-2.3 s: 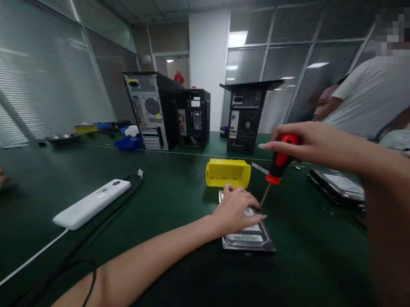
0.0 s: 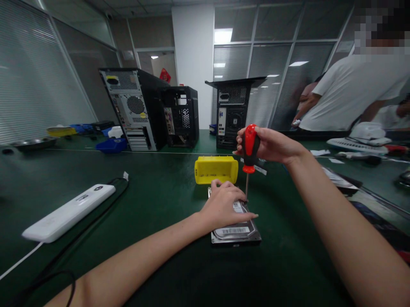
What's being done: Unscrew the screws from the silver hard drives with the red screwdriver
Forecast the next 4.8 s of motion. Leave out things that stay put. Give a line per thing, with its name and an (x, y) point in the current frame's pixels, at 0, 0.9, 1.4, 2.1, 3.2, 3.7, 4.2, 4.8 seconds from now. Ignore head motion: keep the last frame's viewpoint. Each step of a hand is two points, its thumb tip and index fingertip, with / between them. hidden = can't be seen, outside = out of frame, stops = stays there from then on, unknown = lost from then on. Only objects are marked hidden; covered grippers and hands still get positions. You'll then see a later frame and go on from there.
right hand: (255, 130)/(241, 134) (250, 128)/(239, 136) (250, 123)/(240, 136) (255, 125)/(243, 137) (260, 121)/(245, 135) (248, 119)/(237, 134) (261, 130)/(246, 134) (264, 119)/(251, 131)

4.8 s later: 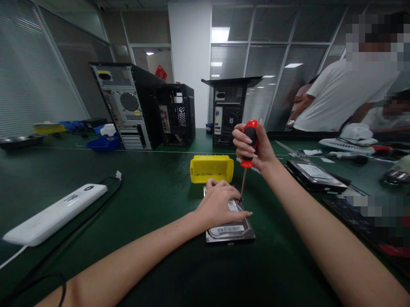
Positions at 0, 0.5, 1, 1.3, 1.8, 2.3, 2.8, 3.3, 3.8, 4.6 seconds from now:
red and black screwdriver: (247, 159) (267, 139) (281, 158) (268, 170) (286, 204) (290, 216) stops
silver hard drive: (228, 217) (228, 217) (228, 217) (228, 217) (228, 217) (228, 217) (228, 217) (226, 212) (224, 217) (223, 210)
left hand: (253, 217)/(244, 203) (253, 214)/(246, 201) (252, 214)/(242, 202) (242, 197)/(235, 198) (238, 185)/(231, 191) (211, 243)/(191, 180) (214, 261)/(194, 182) (212, 248)/(196, 184) (212, 268)/(195, 192) (211, 244)/(201, 192)
right hand: (259, 118)/(246, 130) (271, 123)/(277, 126) (258, 135)/(254, 138) (246, 153)/(245, 154) (261, 183)/(260, 175) (264, 191)/(265, 185) (239, 185)/(235, 180) (235, 184)/(231, 179) (234, 186)/(229, 181) (233, 244)/(238, 200)

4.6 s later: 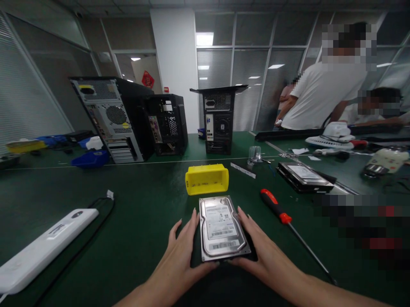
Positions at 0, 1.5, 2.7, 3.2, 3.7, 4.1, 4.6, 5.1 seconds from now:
left hand: (213, 263)/(198, 209) (203, 255)/(192, 212) (211, 257)/(196, 258) stops
right hand: (234, 260)/(236, 211) (294, 198)/(290, 197) (297, 196)/(292, 198) (296, 197)/(290, 200) (297, 204)/(290, 206) (301, 200)/(293, 197) unknown

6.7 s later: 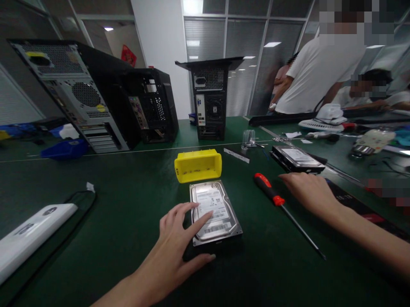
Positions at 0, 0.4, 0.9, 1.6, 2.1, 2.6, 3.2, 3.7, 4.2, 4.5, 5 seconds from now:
left hand: (206, 250)/(210, 213) (204, 241)/(216, 211) (207, 244)/(215, 212) (204, 242)/(212, 220) (203, 243)/(213, 225) (203, 241)/(213, 231) stops
right hand: (287, 182)/(281, 180) (257, 213)/(242, 207) (247, 226)/(232, 224) (238, 228)/(233, 229) (242, 230)/(236, 229) (249, 234)/(236, 231) (250, 238)/(233, 231) (247, 235)/(232, 224) (243, 230)/(233, 226) (243, 232)/(233, 230) (246, 231)/(236, 227)

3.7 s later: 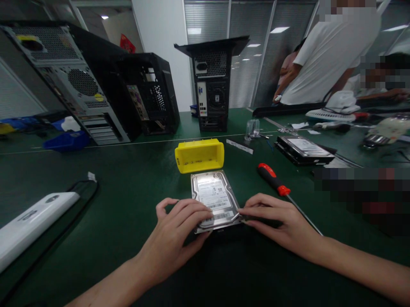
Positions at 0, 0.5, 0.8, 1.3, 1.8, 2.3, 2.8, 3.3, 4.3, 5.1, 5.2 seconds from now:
left hand: (203, 228)/(214, 219) (202, 228)/(214, 218) (202, 228)/(214, 219) (202, 229)/(215, 220) (237, 234)/(238, 210) (234, 224)/(240, 210) stops
right hand: (251, 223)/(235, 212) (246, 218)/(235, 214) (246, 220)/(235, 218) (250, 219)/(238, 215) (246, 216)/(243, 214) (246, 223)/(239, 224) (246, 221)/(236, 221) (244, 218)/(237, 221) (244, 219)/(237, 217) (246, 221)/(240, 223) (246, 222)/(240, 224)

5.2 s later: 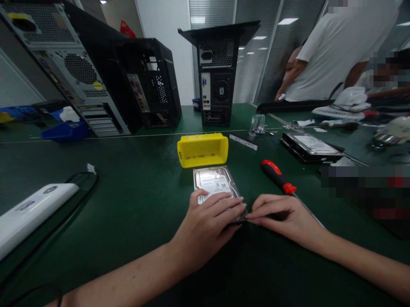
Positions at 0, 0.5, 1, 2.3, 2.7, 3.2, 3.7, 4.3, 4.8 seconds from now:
red and black screwdriver: (290, 189) (290, 189) (290, 189) (290, 189) (294, 190) (315, 164) (300, 166) (296, 168) (301, 170)
left hand: (238, 222)/(247, 209) (241, 222)/(248, 209) (239, 222)/(248, 210) (239, 223)/(249, 207) (241, 226)/(247, 208) (244, 226)/(251, 211) (248, 224)/(254, 215) (249, 223)/(252, 218) (251, 223)/(254, 220)
right hand: (252, 220)/(245, 221) (252, 224)/(243, 218) (252, 222)/(244, 219) (280, 176)/(267, 170) (269, 177)/(267, 163) (337, 133)/(329, 116) (314, 146)/(306, 130) (308, 148)/(307, 121) (315, 152)/(317, 105)

